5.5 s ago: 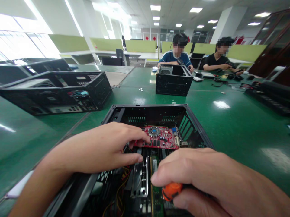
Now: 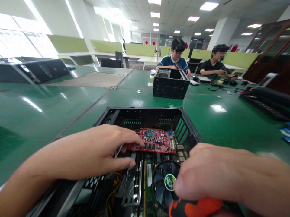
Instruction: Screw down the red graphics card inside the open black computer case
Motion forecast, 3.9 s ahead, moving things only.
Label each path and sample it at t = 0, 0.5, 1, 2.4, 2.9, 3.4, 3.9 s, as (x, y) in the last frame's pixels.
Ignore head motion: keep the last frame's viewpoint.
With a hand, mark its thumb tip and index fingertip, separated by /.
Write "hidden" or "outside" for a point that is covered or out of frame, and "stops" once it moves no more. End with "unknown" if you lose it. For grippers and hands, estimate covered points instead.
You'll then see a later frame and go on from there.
orange and black screwdriver: hidden hidden (165, 184) (194, 140) (197, 148) stops

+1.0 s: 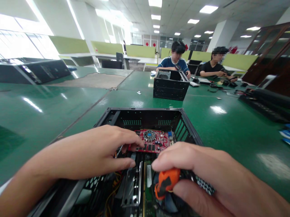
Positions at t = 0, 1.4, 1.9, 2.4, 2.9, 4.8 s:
orange and black screwdriver: (165, 183) (193, 141) (196, 149) (195, 150) (195, 150) hidden
right hand: (175, 169)/(151, 168) (199, 139)/(181, 135) (204, 148)/(185, 147) (205, 146)/(185, 143) (204, 148)/(184, 145) unknown

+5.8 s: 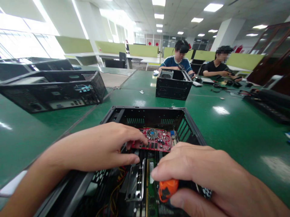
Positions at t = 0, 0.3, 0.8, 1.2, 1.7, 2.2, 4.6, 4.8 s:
orange and black screwdriver: hidden (171, 207) (168, 150) (170, 155) (202, 136) (197, 143) (179, 183) (174, 181)

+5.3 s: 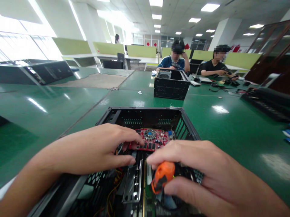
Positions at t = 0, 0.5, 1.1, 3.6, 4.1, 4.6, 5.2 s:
orange and black screwdriver: (162, 178) (165, 148) (165, 150) hidden hidden (159, 186) (166, 201)
right hand: (157, 177)/(146, 175) (170, 144)/(152, 141) (162, 152)/(146, 132) unknown

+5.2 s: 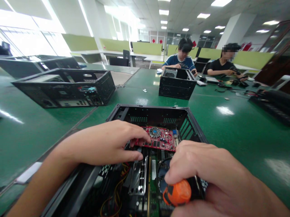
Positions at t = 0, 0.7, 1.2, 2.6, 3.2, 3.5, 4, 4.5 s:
orange and black screwdriver: (176, 193) (177, 181) (173, 184) (174, 145) (174, 145) (171, 147) (191, 137) (196, 134)
right hand: outside/(169, 198) (152, 205)/(174, 181) (166, 183)/(150, 176) (178, 140)/(159, 135) (178, 141)/(160, 137) (177, 145)/(156, 139) (193, 136)/(174, 124) (195, 129)/(182, 124)

